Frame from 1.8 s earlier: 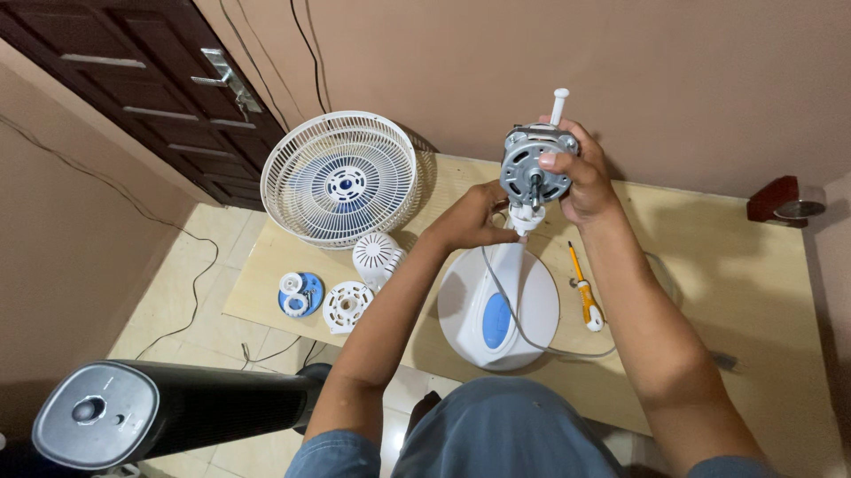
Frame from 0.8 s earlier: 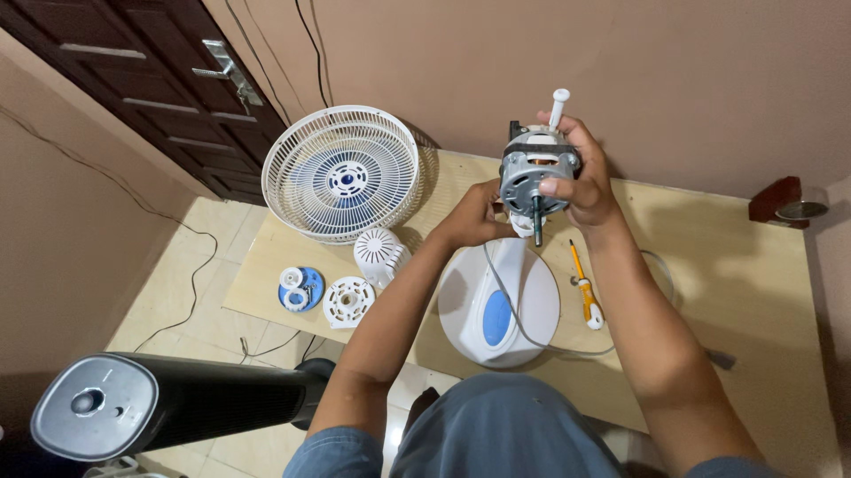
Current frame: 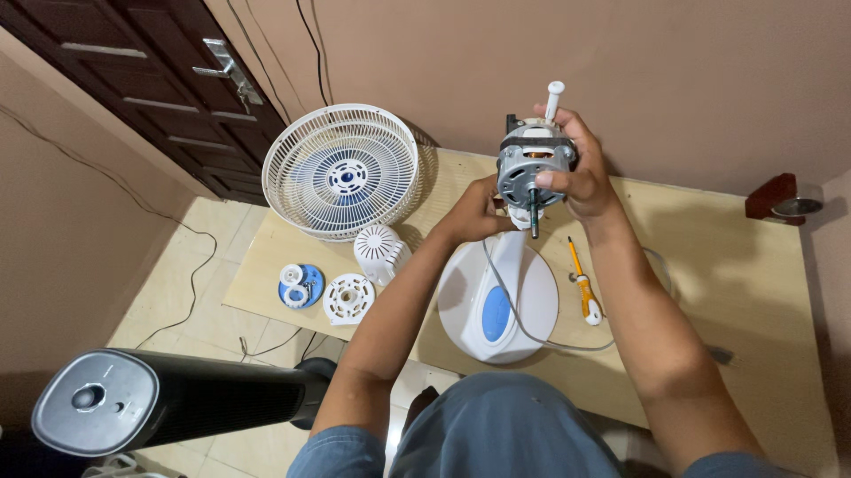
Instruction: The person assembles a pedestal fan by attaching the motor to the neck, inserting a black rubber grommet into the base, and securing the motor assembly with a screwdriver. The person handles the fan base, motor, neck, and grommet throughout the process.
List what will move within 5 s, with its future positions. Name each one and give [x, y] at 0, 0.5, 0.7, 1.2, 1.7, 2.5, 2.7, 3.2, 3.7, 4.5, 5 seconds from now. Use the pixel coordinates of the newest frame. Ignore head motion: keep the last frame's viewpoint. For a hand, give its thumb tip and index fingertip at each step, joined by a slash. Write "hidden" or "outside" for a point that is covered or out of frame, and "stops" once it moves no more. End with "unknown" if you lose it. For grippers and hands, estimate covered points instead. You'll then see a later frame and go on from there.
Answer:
grey metal fan motor: [535, 166] [534, 166] [537, 166] [538, 167] [538, 165] [540, 167] [552, 170] [572, 163] hidden hidden hidden
left hand: [523, 226]/[529, 190] [523, 226]/[529, 189] [523, 226]/[529, 190] [524, 228]/[531, 192] [524, 228]/[532, 195] [522, 227]/[531, 190] [526, 228]/[530, 188] [553, 217]/[555, 168] [567, 214]/[567, 183] [568, 214]/[566, 193] [574, 226]/[574, 198]
right hand: [545, 178]/[538, 111] [552, 177]/[543, 107] [565, 177]/[547, 107] [599, 177]/[560, 122] [604, 179]/[561, 130] [584, 178]/[569, 137] [618, 226]/[591, 213] [382, 319]/[381, 304] [314, 294]/[308, 281] [307, 290]/[307, 283] [304, 285]/[307, 286]

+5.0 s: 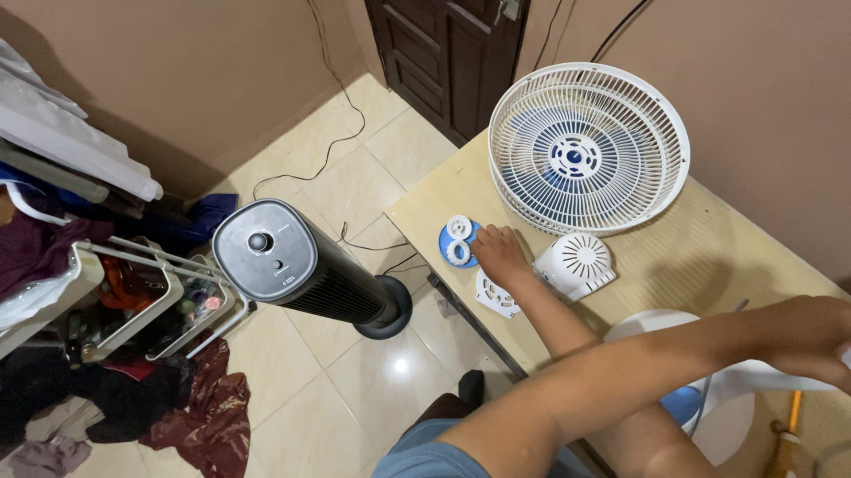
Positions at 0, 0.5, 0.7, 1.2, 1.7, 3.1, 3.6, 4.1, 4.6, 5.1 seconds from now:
small metal screw: hidden hidden hidden hidden [599, 385] outside outside outside [837, 352] outside
left hand: outside outside outside outside [832, 372]/outside [800, 352]/[833, 326] [820, 366]/[850, 337] [815, 366]/[843, 339] [813, 367]/[842, 345] [810, 370]/[841, 347]
right hand: [474, 249]/[476, 252] [483, 249]/[483, 249] [484, 249]/[481, 249] [514, 266]/[511, 264] [611, 391]/[599, 380] outside outside outside outside/[850, 353] outside

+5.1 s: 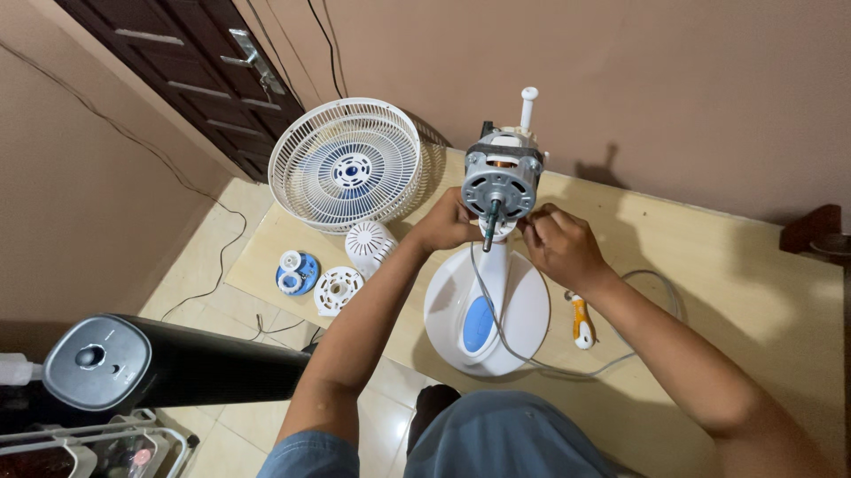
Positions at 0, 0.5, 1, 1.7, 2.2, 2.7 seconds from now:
orange and white screwdriver: [581, 309] [581, 309] [581, 309] [581, 309] [581, 309] [580, 283]
right hand: [527, 227]/[530, 224] [530, 225]/[532, 223] [533, 226]/[527, 230] [534, 221]/[532, 227] [550, 248]/[552, 255] [580, 307]/[590, 288]

